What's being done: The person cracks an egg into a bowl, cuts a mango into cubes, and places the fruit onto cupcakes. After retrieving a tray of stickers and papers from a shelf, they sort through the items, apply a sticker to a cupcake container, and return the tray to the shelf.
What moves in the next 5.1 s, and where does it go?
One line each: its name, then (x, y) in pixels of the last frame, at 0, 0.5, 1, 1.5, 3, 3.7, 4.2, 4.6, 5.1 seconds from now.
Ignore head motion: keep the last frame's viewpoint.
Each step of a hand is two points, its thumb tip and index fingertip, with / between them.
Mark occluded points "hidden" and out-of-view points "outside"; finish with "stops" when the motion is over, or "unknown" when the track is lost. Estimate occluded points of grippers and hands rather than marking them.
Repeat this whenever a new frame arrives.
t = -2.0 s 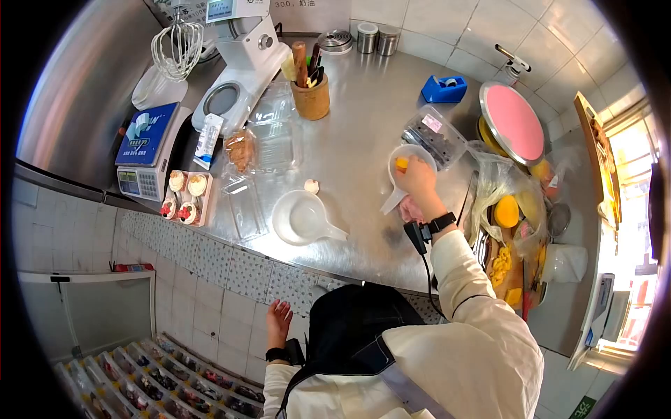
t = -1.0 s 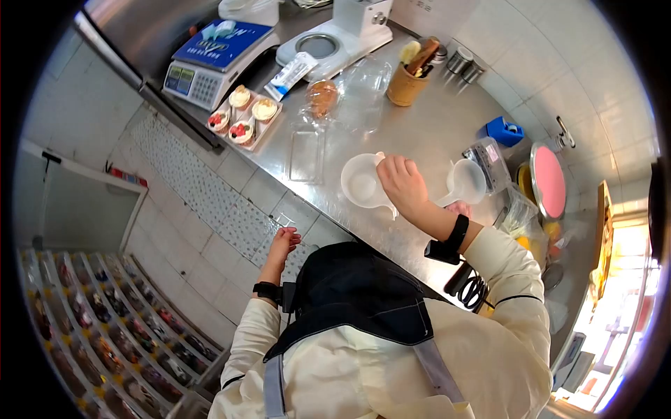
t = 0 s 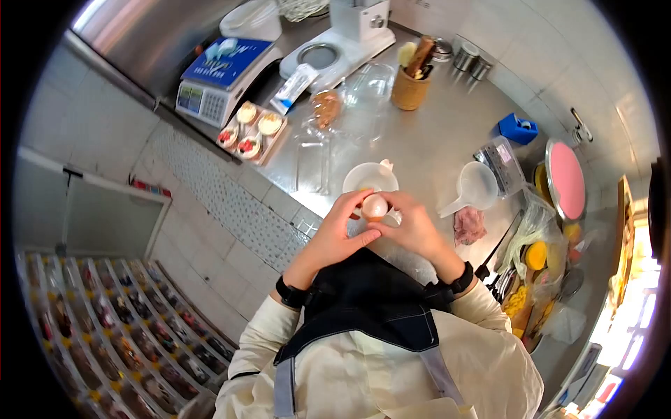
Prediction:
eggshell half: (374, 206) (344, 206) (317, 210) (443, 304) hidden hidden hidden hidden hidden
eggshell half: (387, 164) (387, 164) (410, 171) (444, 310) hidden hidden hidden hidden hidden
pink cloth: (469, 224) (469, 224) (469, 224) (469, 224) (469, 224) (474, 226) (447, 250) (454, 260) (457, 262)
left hand: (376, 231)/(370, 187) (351, 217)/(340, 184) (327, 223)/(313, 183) (428, 315)/(461, 283) (448, 374)/(457, 375) (468, 246)/(481, 232) (445, 263)/(455, 254) (460, 268)/(475, 255) (490, 354)/(491, 355)
right hand: (374, 223)/(377, 195) (407, 174)/(405, 152) (406, 181)/(404, 165) (436, 324)/(464, 305) (385, 417)/(392, 415) (460, 368)/(464, 365) (461, 276)/(465, 264) (514, 314)/(521, 302) (519, 340)/(524, 328)

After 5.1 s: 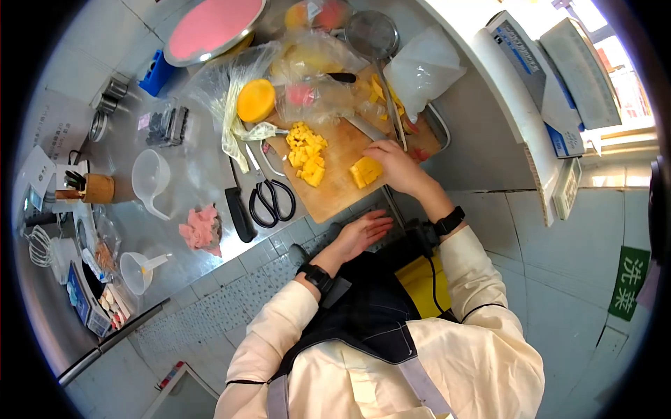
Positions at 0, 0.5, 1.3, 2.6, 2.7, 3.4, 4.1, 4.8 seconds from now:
handful of mango cubes: (365, 171) (365, 171) (360, 167) (359, 171) (359, 172) (359, 170) (352, 180) (350, 186)
left hand: (374, 217)/(385, 211) (367, 223)/(376, 215) (356, 175)/(349, 158) (347, 178)/(367, 154) (352, 181)/(368, 157) (354, 180)/(367, 154) (346, 192)/(353, 165) (342, 213)/(358, 209)
right hand: (383, 163)/(364, 151) (389, 160)/(381, 146) (369, 163)/(362, 143) (386, 206)/(382, 190) (381, 208)/(380, 191) (363, 188)/(378, 171) (371, 160)/(381, 146) (362, 185)/(352, 174)

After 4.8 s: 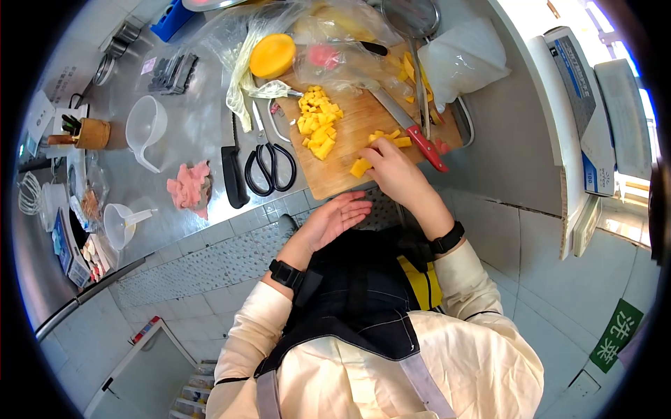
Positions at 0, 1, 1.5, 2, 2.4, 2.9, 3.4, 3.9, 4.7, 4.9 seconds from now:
handful of mango cubes: (361, 167) (350, 204) (293, 233) (164, 316) (126, 330) (88, 294) (81, 268) (83, 280) (90, 285) (90, 286)
left hand: (346, 194)/(364, 192) (327, 173)/(364, 184) (272, 214)/(302, 212) (153, 311)/(158, 296) (123, 328)/(122, 315) (86, 295)/(85, 283) (78, 269)/(78, 258) (80, 279)/(81, 270) (86, 284)/(87, 275) (87, 285)/(88, 276)
right hand: (374, 167)/(366, 153) (361, 187)/(349, 169) (308, 228)/(294, 218) (162, 311)/(148, 310) (122, 328)/(114, 327) (85, 287)/(81, 285) (79, 262)/(75, 257) (83, 254)/(80, 252) (83, 249)/(82, 249) (78, 254)/(76, 254)

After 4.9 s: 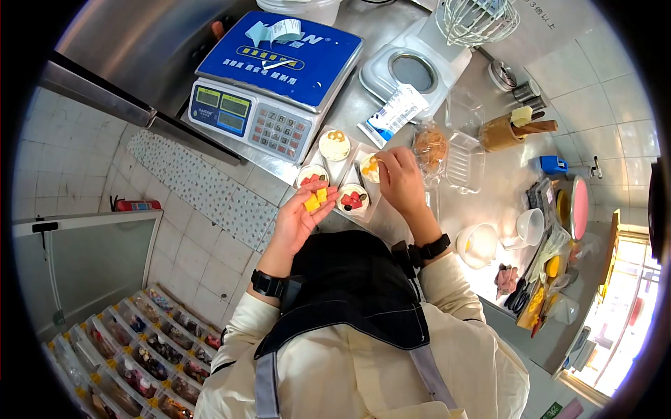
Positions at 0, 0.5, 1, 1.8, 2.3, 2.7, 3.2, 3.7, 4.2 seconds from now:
handful of mango cubes: (316, 200) (351, 204) (358, 203) (334, 204) (348, 202) (333, 203) (327, 202) (335, 211) (325, 198)
left hand: (307, 189)/(325, 182) (341, 185)/(365, 183) (352, 187)/(374, 188) (327, 186)/(350, 185) (340, 185)/(363, 182) (327, 185)/(350, 181) (321, 183)/(343, 179) (328, 190)/(348, 189) (312, 185)/(329, 179)
right hand: (386, 161)/(383, 156) (368, 203)/(366, 186) (386, 187)/(385, 174) (389, 165)/(389, 160) (367, 197)/(360, 183) (376, 176)/(376, 169) (380, 174)/(381, 168) (343, 218)/(336, 203) (335, 199)/(327, 186)

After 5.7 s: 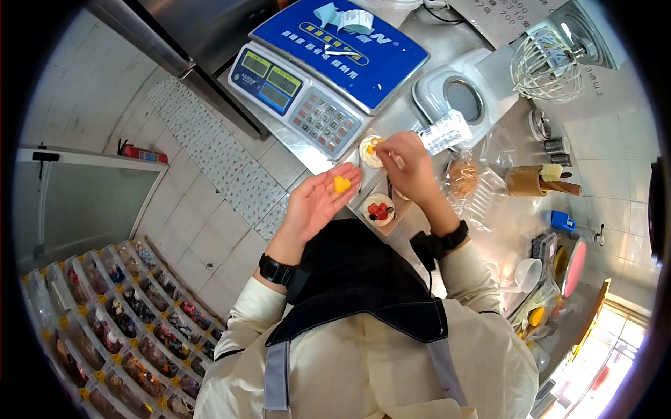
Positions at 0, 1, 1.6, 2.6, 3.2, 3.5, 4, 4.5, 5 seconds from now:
handful of mango cubes: (342, 184) (348, 188) (356, 183) (293, 199) (287, 204) (283, 206) (278, 210) (278, 208) (266, 210)
strawberry-topped cupcake: (343, 178) (343, 178) (343, 178) (343, 178) (342, 182) (340, 182) (340, 182) (379, 109) (362, 70)
left hand: (324, 170)/(351, 164) (339, 176)/(358, 169) (354, 175)/(374, 164) (296, 186)/(308, 185) (296, 191)/(307, 186) (289, 194)/(300, 190) (283, 197)/(295, 193) (282, 195)/(294, 191) (268, 198)/(279, 192)
right hand: (386, 149)/(383, 144) (361, 188)/(352, 172) (378, 159)/(377, 148) (393, 185)/(388, 173) (351, 189)/(345, 156) (349, 188)/(341, 157) (348, 191)/(340, 161) (383, 123)/(388, 84) (361, 83)/(381, 38)

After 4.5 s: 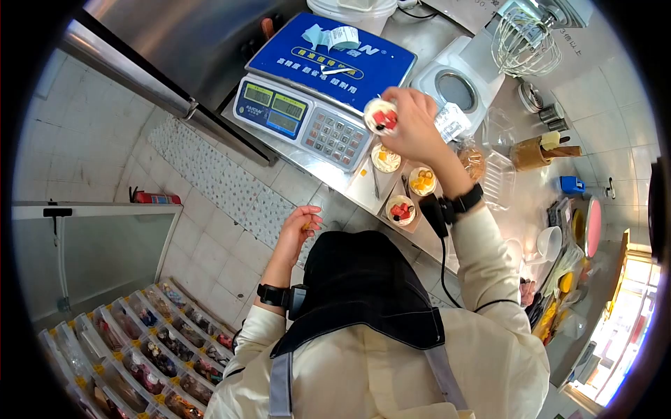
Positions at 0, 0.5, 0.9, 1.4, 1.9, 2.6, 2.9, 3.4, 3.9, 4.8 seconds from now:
handful of mango cubes: (306, 226) (295, 230) (297, 223) (296, 227) (296, 227) (320, 209) (349, 197) (357, 199) (349, 204) (379, 191)
strawberry-topped cupcake: (383, 117) (359, 84) stops
left hand: (309, 214)/(318, 208) (295, 219)/(304, 212) (297, 211)/(307, 205) (296, 216)/(306, 210) (297, 215)/(307, 209) (307, 198)/(329, 191) (328, 182)/(357, 175) (349, 182)/(370, 176) (340, 187)/(361, 181) (356, 182)/(378, 173)
right hand: (390, 130)/(388, 93) (362, 97)/(371, 51) (367, 185)/(371, 180) (363, 180)/(365, 174) (385, 171)/(388, 166) (389, 164)/(391, 161) (367, 194)/(361, 179) (390, 175)/(390, 165) (394, 157)/(391, 152) (377, 192)/(375, 183)

